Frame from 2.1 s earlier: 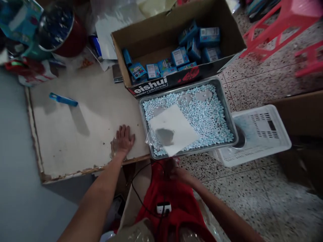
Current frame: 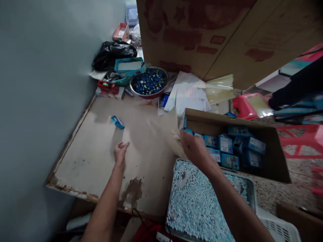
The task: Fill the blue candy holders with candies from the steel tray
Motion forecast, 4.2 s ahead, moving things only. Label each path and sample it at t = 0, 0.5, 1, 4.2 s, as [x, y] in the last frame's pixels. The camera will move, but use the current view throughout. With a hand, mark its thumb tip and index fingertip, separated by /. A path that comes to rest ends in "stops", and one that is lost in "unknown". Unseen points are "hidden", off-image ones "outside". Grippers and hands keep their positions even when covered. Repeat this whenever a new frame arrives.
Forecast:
clear plastic bags with white sheet: [169, 133] [157, 163] [152, 179] [149, 159]
left hand: [136, 138]/[134, 137] [126, 122]/[116, 122] [122, 124]/[117, 125] unknown
right hand: [179, 140]/[176, 139] [161, 164]/[158, 163] [158, 174]/[155, 177] [154, 150]/[155, 152]

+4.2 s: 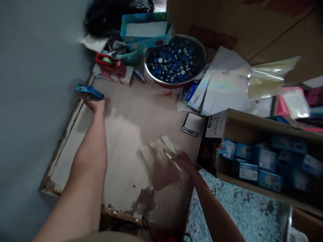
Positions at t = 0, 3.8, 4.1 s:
cardboard carton of blue packs: [265, 158] [300, 149] [282, 139]
right hand: [172, 158]/[172, 158] [320, 188]/[322, 197] [304, 178]/[294, 179]

